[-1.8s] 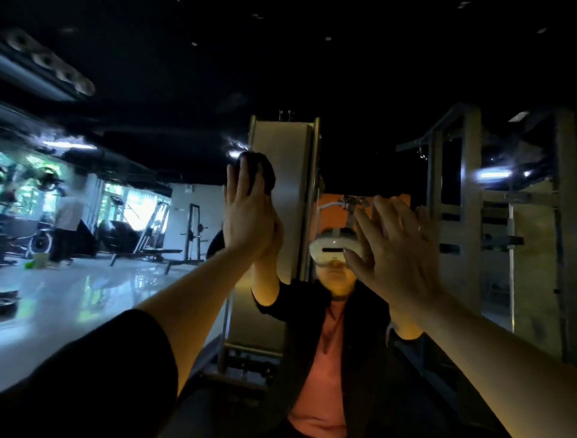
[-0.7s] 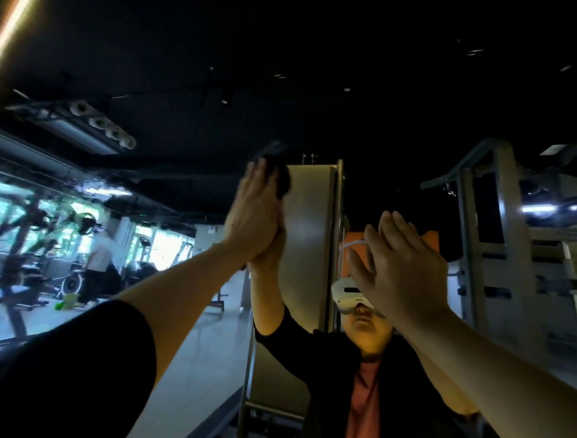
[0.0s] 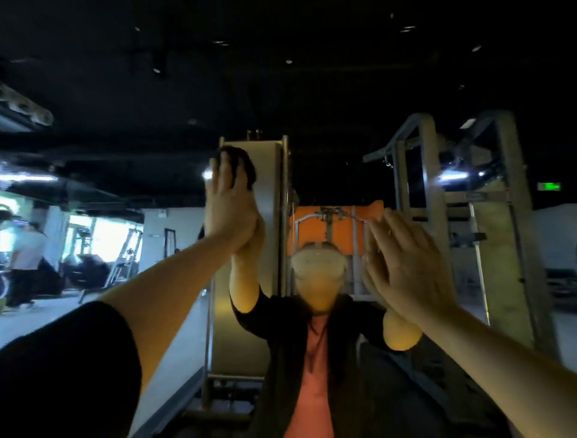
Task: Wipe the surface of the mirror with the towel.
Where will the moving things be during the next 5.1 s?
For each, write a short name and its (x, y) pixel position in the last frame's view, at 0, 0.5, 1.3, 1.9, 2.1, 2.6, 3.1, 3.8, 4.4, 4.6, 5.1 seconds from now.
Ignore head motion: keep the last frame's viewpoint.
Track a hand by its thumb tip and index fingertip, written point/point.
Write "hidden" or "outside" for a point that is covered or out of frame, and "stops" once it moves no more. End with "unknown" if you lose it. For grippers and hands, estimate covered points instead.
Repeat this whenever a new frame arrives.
dark towel: (237, 169) (350, 208) (335, 324) (325, 355) (356, 359) (323, 428) outside outside (387, 423) (426, 416) (421, 309)
left hand: (241, 191)/(234, 152) (353, 237)/(365, 193) (372, 356)/(336, 310) (352, 398)/(327, 344) (381, 407)/(364, 351) outside/(322, 422) outside outside outside/(396, 413) outside/(435, 408) (441, 342)/(419, 300)
right hand: (369, 249)/(378, 219) (407, 279)/(407, 248) (418, 371)/(403, 328) (406, 415)/(393, 365) (406, 421)/(394, 370) outside/(396, 399) outside outside outside/(490, 420) outside/(501, 401) (537, 380)/(518, 332)

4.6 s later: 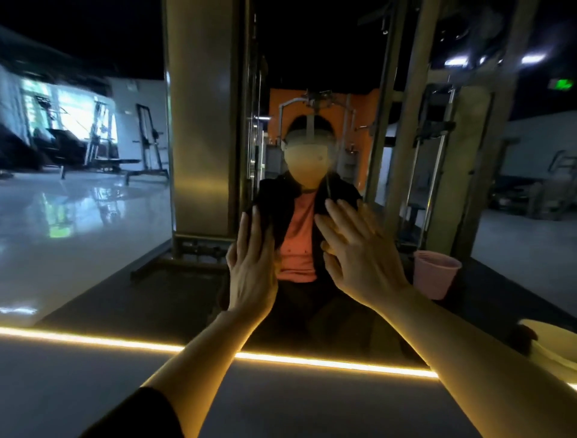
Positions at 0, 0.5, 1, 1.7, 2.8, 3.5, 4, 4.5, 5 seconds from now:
dark towel: (263, 222) (273, 135) (280, 84) (266, 87) outside outside outside (368, 53) (355, 127)
left hand: (273, 256)/(269, 216) (288, 167)/(272, 126) (295, 122)/(280, 72) (277, 124)/(268, 77) (330, 38)/outside outside outside (357, 47)/(370, 33) (292, 26)/(311, 33)
right hand: (327, 249)/(323, 213) (352, 196)/(354, 160) (360, 166)/(365, 129) (363, 166)/(367, 133) (379, 51)/(389, 33) outside outside (384, 80)/(386, 79) (368, 112)/(363, 111)

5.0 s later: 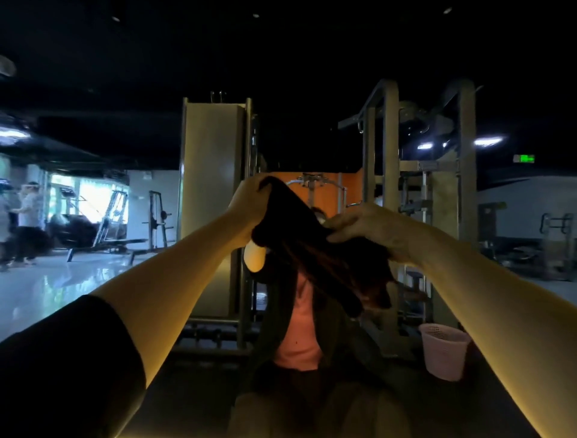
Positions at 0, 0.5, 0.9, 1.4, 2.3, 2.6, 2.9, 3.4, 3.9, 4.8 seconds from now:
dark towel: (320, 248) (306, 239) (279, 190) (304, 187) (315, 198) (293, 229) (300, 291) (274, 314) (271, 332) (257, 406)
left hand: (273, 185)/(286, 188) (310, 245)/(314, 227) (299, 207)/(285, 172) (318, 198)/(314, 169) (315, 209)/(312, 177) (295, 255)/(292, 220) (306, 325)/(309, 286) (291, 343)/(278, 303) (292, 354)/(264, 321) (275, 426)/(239, 397)
right hand: (325, 242)/(323, 239) (309, 222)/(300, 217) (356, 219)/(365, 191) (357, 225)/(364, 200) (355, 240)/(364, 211) (355, 273)/(358, 245) (353, 280)/(361, 252) (353, 312)/(356, 283) (347, 355)/(349, 322) (322, 407)/(324, 363)

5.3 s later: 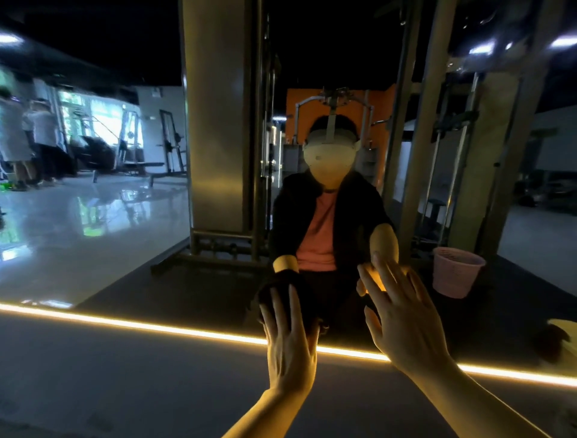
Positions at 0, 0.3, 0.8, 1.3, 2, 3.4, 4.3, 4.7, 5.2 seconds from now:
dark towel: (288, 296) (330, 276) (361, 289) (371, 244) (417, 195) (451, 71) (495, 52) (475, 30) outside
left hand: (321, 325)/(290, 285) (361, 309)/(340, 268) (372, 330)/(386, 288) (382, 280)/(398, 241) (437, 229)/(444, 183) (453, 126)/(473, 64) (493, 108)/(506, 56) (488, 68)/(497, 13) (544, 24)/outside
right hand: (369, 305)/(368, 266) (418, 278)/(423, 242) (423, 286)/(427, 252) (418, 252)/(426, 221) (483, 231)/(503, 195) (484, 117)/(493, 83) (528, 80)/(524, 58) (526, 84)/(527, 56) (535, 84)/(529, 59)

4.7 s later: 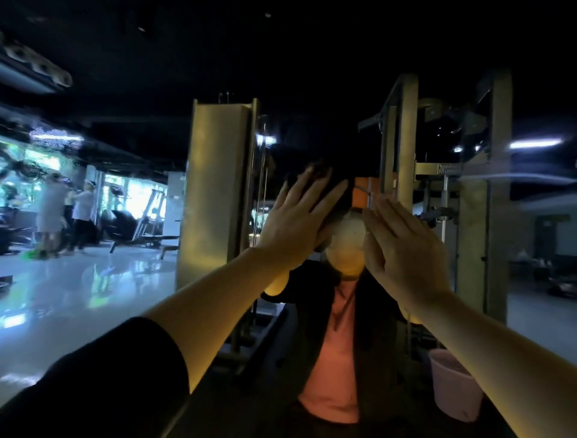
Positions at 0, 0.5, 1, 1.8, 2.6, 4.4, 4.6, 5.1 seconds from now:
dark towel: (321, 190) (349, 162) (427, 193) (390, 338) (394, 379) outside outside (417, 381)
left hand: (337, 219)/(338, 178) (367, 191)/(370, 146) (432, 227)/(441, 181) (408, 380)/(413, 330) (414, 433)/(420, 381) outside outside (439, 419)/(435, 370)
right hand: (371, 233)/(372, 209) (376, 234)/(374, 211) (448, 271)/(439, 244) (463, 353)/(453, 310) (458, 398)/(448, 352) outside outside outside

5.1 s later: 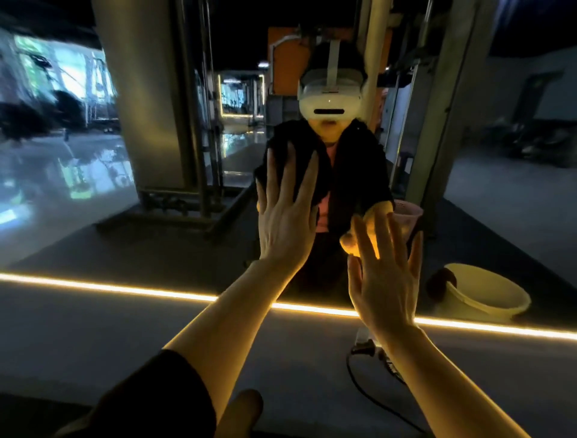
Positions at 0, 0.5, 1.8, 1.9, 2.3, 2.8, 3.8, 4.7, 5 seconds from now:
dark towel: (293, 167) (258, 120) outside outside outside outside outside outside outside
left hand: (313, 200)/(306, 152) (290, 152)/(269, 97) outside (356, 21)/outside outside outside outside outside outside
right hand: (354, 251)/(365, 214) (341, 202)/(350, 157) (369, 50)/(377, 14) (373, 45)/(380, 13) outside outside outside outside outside

